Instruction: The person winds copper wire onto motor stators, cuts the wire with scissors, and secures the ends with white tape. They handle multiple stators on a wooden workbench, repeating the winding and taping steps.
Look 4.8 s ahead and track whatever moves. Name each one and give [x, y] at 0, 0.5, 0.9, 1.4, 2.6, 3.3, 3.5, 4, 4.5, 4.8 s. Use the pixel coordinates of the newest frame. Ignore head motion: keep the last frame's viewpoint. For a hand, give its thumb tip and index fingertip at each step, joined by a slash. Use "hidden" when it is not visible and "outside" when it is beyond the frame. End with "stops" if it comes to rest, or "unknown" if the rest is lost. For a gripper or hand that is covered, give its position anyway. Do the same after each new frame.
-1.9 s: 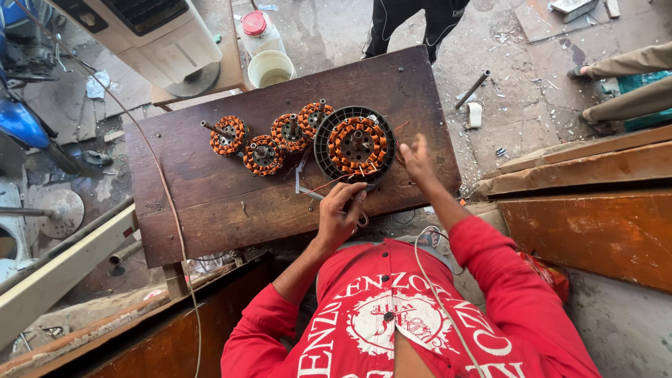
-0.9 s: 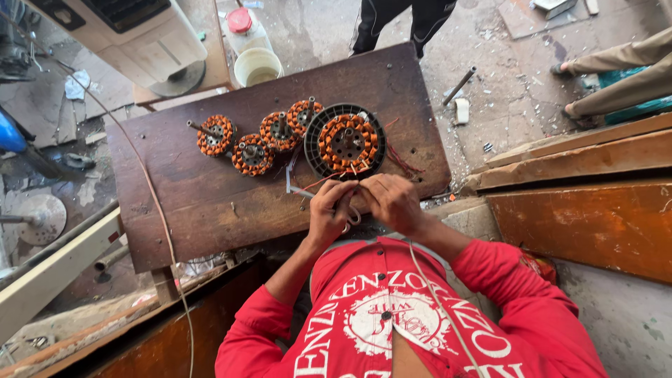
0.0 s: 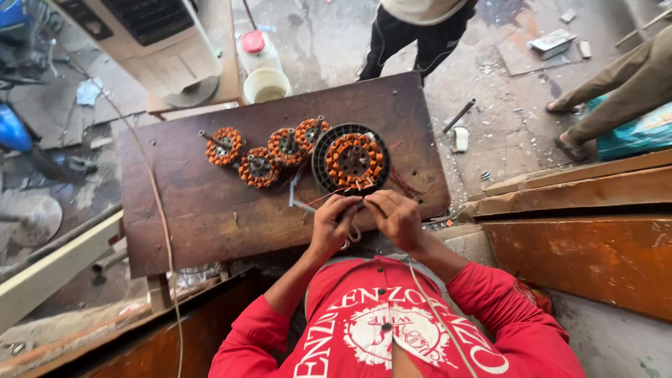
wooden drawer: hidden hidden hidden hidden hidden [380, 230] [377, 224] [388, 250] stops
left hand: [356, 210]/[359, 201] [287, 208]/[292, 202] [282, 200]/[284, 193] [280, 192]/[282, 188] [272, 276]/[267, 269] [302, 307]/[297, 306] [315, 344]/[310, 344] [329, 334]/[324, 333] [322, 374]/[320, 375] [353, 315]/[349, 312]
right hand: [370, 206]/[373, 198] [365, 201]/[363, 200] [365, 200]/[369, 188] [359, 192]/[359, 193] [311, 238]/[308, 227] [369, 242]/[378, 240] [376, 252]/[384, 254] [386, 301]/[387, 293] [396, 237]/[398, 237] [404, 271]/[402, 271]

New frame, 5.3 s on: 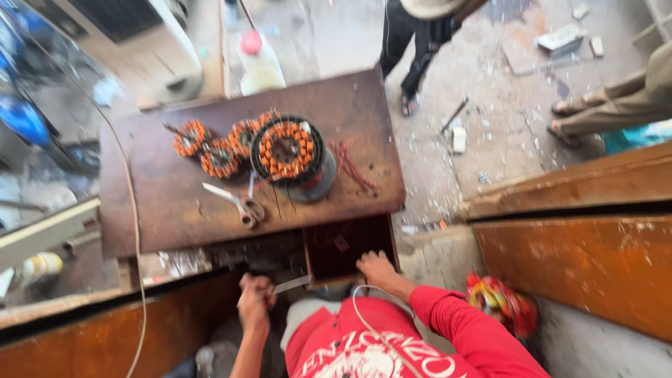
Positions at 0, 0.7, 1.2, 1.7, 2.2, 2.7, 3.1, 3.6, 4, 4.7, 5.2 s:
metal scissors with reddish handles: [239, 204] [239, 204] [217, 201] [221, 199] [189, 206] [184, 193] [178, 192] [182, 184] [164, 184] [164, 167] [156, 177]
wooden drawer: [350, 252] [337, 240] hidden hidden hidden hidden hidden hidden hidden hidden hidden
thin white insulating strip: [289, 285] [205, 306] [160, 213] [158, 164] [169, 138] [175, 152] [190, 150] [195, 148] [185, 153] [167, 141] [190, 156]
left hand: [256, 279]/[259, 285] [151, 321]/[185, 302] [107, 231]/[136, 219] [109, 175]/[139, 164] [116, 144]/[152, 133] [155, 162]/[152, 140] [169, 157]/[169, 150] [172, 160]/[177, 153] [166, 161]/[168, 154] [147, 154]/[155, 146] [169, 164]/[170, 158]
right hand: [359, 281]/[362, 269] [250, 244]/[246, 231] [223, 226]/[224, 204] [226, 213]/[226, 192] [181, 228]/[189, 211] [178, 213]/[183, 196] [169, 206]/[180, 192] [176, 204]/[181, 190] [149, 199]/[170, 187] [158, 192]/[169, 177] [148, 192]/[164, 187]

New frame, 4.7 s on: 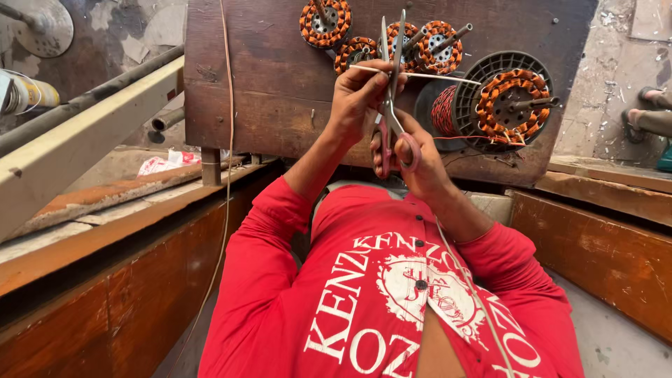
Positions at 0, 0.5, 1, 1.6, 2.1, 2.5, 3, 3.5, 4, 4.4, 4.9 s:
metal scissors with reddish handles: [388, 105] [395, 120] [397, 113] [387, 117] [399, 123] [403, 141] [396, 135] [400, 167] [384, 152] [383, 159] [380, 178]
thin white insulating strip: [415, 75] [412, 98] [422, 89] [409, 89] [361, 55] [381, 93] [377, 97] [379, 108] [389, 121] [390, 125] [384, 145]
left hand: [379, 81]/[386, 71] [380, 96]/[383, 88] [385, 82]/[389, 76] [375, 89]/[380, 80] [364, 70]/[367, 65] [328, 94]/[337, 97] [351, 124]/[360, 127] [358, 128]/[364, 122] [355, 137]/[367, 126] [354, 142]/[367, 134] [353, 156]/[363, 150]
right hand: [395, 146]/[384, 117] [408, 152]/[381, 132] [410, 133]/[387, 115] [406, 152]/[377, 120] [395, 166]/[386, 130] [387, 168]/[398, 134] [393, 172]/[398, 139] [396, 179]/[396, 145] [389, 190]/[386, 157] [384, 198]/[384, 158] [379, 203]/[379, 171]

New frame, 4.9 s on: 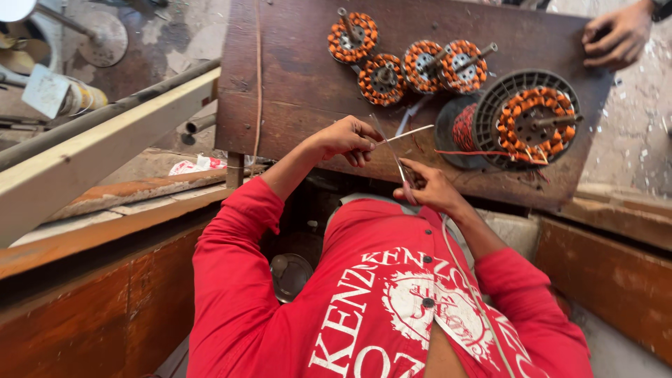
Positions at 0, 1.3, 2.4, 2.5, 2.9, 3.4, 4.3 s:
metal scissors with reddish handles: [399, 168] [391, 166] [399, 168] [401, 169] [415, 175] [413, 168] [408, 163]
thin white insulating strip: [404, 134] [391, 144] [400, 139] [402, 139] [400, 131] stops
left hand: [372, 147]/[383, 140] [372, 156]/[381, 152] [378, 159]/[386, 157] [379, 160]/[387, 156] [385, 157]/[395, 150] stops
right hand: [398, 194]/[398, 161] [388, 193]/[394, 165] [394, 203]/[402, 168] [395, 203]/[402, 166] [407, 206]/[417, 169] [406, 201]/[416, 163] [405, 196]/[412, 161]

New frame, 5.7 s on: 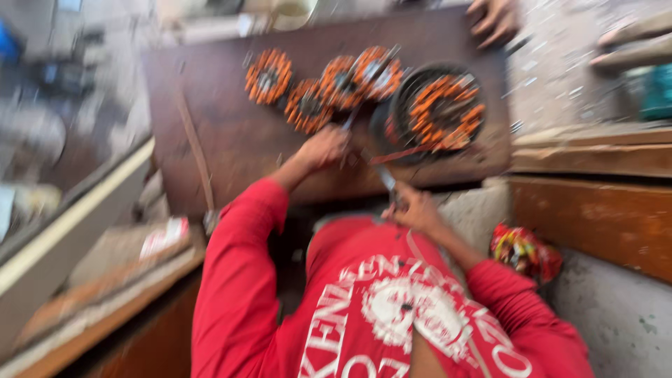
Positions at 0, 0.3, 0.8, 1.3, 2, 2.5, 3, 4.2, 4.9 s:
metal scissors with reddish handles: [388, 184] [391, 182] [386, 194] [376, 181] [365, 167] [365, 171] [370, 159] [325, 163] [325, 163]
thin white insulating strip: hidden hidden [337, 135] [335, 145] [335, 154] [342, 153] [357, 145] [406, 204] [449, 199]
red lead wire: [399, 155] [399, 155] [399, 155] [399, 155] [399, 155] [399, 155] [399, 155] [399, 155] [446, 159]
black lead wire: [417, 174] [417, 174] [417, 174] [417, 174] [417, 174] [417, 174] [417, 174] [417, 174] [449, 167]
left hand: [344, 150]/[352, 144] [327, 157]/[340, 152] [335, 135]/[336, 130] [327, 160]/[333, 158] [329, 163]/[335, 159] [326, 166]/[337, 151] [340, 154]/[355, 144] [367, 187]/[347, 149] [422, 181]/[426, 179]
right hand: [387, 210]/[392, 181] [388, 212]/[400, 185] [383, 210]/[386, 178] [374, 193]/[368, 166] [371, 192]/[365, 165] [369, 195]/[361, 169] [372, 181]/[369, 158] [417, 196]/[412, 196] [455, 196]/[446, 196]

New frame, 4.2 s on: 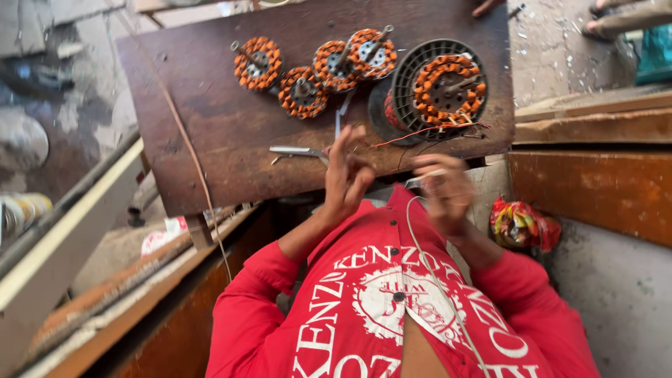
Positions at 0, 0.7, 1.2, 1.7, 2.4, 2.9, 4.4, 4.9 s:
thin white insulating strip: [416, 183] [457, 175] [476, 169] [479, 168] [456, 176] [618, 163] [450, 193] [453, 191]
red lead wire: [404, 136] [451, 133] [473, 146] [494, 135] [494, 142] [579, 129] hidden hidden
black lead wire: [412, 150] [447, 141] [461, 141] [464, 135] [458, 143] [511, 128] hidden hidden
left hand: [374, 167]/[350, 127] [429, 157]/[433, 155] [455, 178]/[458, 172] [467, 202]/[470, 188] [463, 156]/[468, 133] [564, 186]/[592, 175] [456, 186]/[455, 185] [459, 184]/[456, 185]
right hand: [428, 174]/[422, 174] [463, 171]/[454, 172] [483, 165]/[472, 166] [485, 164]/[474, 165] [459, 176]/[453, 173] [627, 164]/[616, 164] [452, 199]/[445, 201] [451, 192]/[443, 193]

